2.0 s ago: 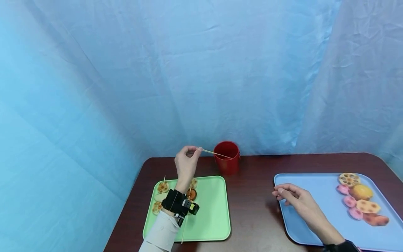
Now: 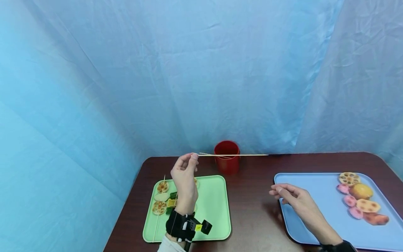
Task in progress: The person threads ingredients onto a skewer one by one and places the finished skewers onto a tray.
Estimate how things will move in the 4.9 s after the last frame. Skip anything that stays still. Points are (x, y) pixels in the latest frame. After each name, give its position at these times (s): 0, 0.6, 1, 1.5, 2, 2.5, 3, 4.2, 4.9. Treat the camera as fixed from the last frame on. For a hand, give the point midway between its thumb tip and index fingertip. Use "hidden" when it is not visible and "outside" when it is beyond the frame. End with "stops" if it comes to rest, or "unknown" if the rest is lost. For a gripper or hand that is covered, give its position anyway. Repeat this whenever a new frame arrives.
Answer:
wooden skewer: (232, 155) (251, 171) (253, 178) (259, 185) (264, 189) (263, 187) (245, 182) (239, 183) (241, 184)
pink meatball piece: (356, 213) (356, 213) (356, 213) (356, 213) (356, 213) (356, 213) hidden hidden (345, 204)
left hand: (197, 153) (212, 167) (216, 174) (225, 179) (247, 198) (245, 198) (232, 195) (228, 196) (229, 197)
right hand: (274, 184) (268, 178) (268, 177) (272, 178) (272, 180) (273, 183) (308, 184) (352, 212) (344, 202)

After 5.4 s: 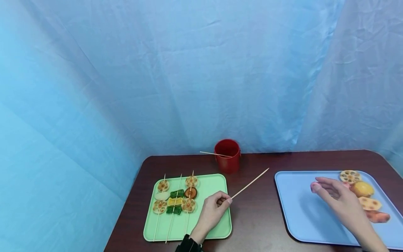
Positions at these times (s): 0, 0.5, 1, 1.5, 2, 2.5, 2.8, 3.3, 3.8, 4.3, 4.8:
wooden skewer: (246, 186) (251, 191) (255, 196) (257, 199) (256, 198) (257, 196) (258, 195) (261, 196) (261, 195) (265, 192) (265, 189)
pink meatball piece: (315, 187) (299, 183) (287, 181) (285, 181) (284, 181) (283, 180) (283, 178) (284, 178) (281, 178) (280, 178) (269, 182)
left hand: (233, 200) (236, 204) (240, 207) (240, 210) (240, 210) (241, 209) (244, 209) (247, 208) (248, 208) (253, 207) (255, 205)
right hand: (314, 182) (300, 178) (290, 177) (287, 177) (287, 178) (283, 177) (283, 176) (284, 174) (278, 174) (274, 175) (266, 177)

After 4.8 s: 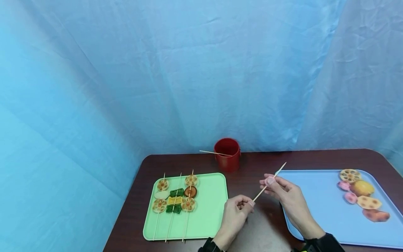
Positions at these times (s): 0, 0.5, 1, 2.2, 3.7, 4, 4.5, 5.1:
wooden skewer: (264, 188) (266, 187) (264, 188) (247, 186) (240, 185) stops
pink meatball piece: (269, 181) (266, 185) (264, 186) (243, 191) (236, 190) stops
pink meatball piece: (351, 197) (351, 197) (351, 197) hidden (348, 196) (351, 197) (350, 199) (338, 193)
left hand: (255, 204) (258, 200) (257, 201) (240, 197) (234, 197) stops
right hand: (266, 176) (264, 179) (260, 183) (309, 180) (352, 198) (353, 198) (350, 199) (336, 190)

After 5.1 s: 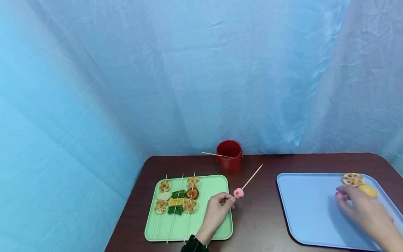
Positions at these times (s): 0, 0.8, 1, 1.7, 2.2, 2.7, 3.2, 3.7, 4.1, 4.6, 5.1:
wooden skewer: (242, 188) (247, 191) (248, 191) (253, 195) (253, 196) (259, 197) (259, 196) (258, 195) (258, 196) (263, 191) (264, 189)
pink meatball piece: (239, 193) (242, 196) (243, 196) (247, 200) (248, 201) (251, 203) (251, 203) (251, 202) (251, 203) (257, 197) (258, 196)
pink meatball piece: (341, 196) (303, 192) (299, 192) (291, 185) (289, 180) (288, 175) (285, 175) (284, 174) (282, 174) (277, 176) (267, 185)
left hand: (236, 199) (239, 202) (240, 203) (244, 206) (244, 207) (247, 210) (248, 209) (247, 209) (247, 209) (253, 203) (255, 202)
right hand: (338, 193) (300, 191) (296, 187) (291, 181) (288, 176) (288, 171) (284, 170) (284, 171) (282, 171) (275, 174) (266, 182)

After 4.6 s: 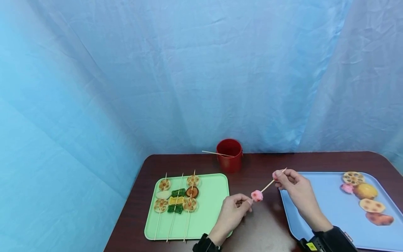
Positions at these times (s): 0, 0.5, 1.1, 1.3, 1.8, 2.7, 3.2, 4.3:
wooden skewer: (263, 190) (264, 188) (261, 189) (258, 189) (254, 189) stops
pink meatball piece: (257, 196) (258, 195) (255, 195) (252, 195) (248, 195) stops
pink meatball piece: (278, 175) (268, 184) (265, 185) (261, 186) (258, 185) stops
pink meatball piece: (348, 188) (348, 188) (348, 188) (348, 188) hidden hidden hidden (338, 184)
left hand: (253, 203) (255, 201) (252, 202) (249, 202) (246, 202) stops
right hand: (275, 173) (267, 181) (272, 181) (284, 180) (322, 174) (342, 181) (344, 184) (338, 184)

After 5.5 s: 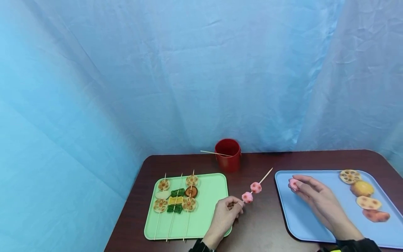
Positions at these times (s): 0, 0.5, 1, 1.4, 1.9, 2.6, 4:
wooden skewer: (253, 192) (256, 194) (259, 195) stops
pink meatball piece: (256, 188) (259, 191) (262, 192) stops
pink meatball piece: (294, 184) (289, 176) (284, 170) (282, 169) (278, 174) (274, 179) (273, 181)
left hand: (245, 204) (247, 207) (249, 209) stops
right hand: (295, 178) (291, 171) (286, 167) (285, 167) (278, 170) (275, 175) (273, 175)

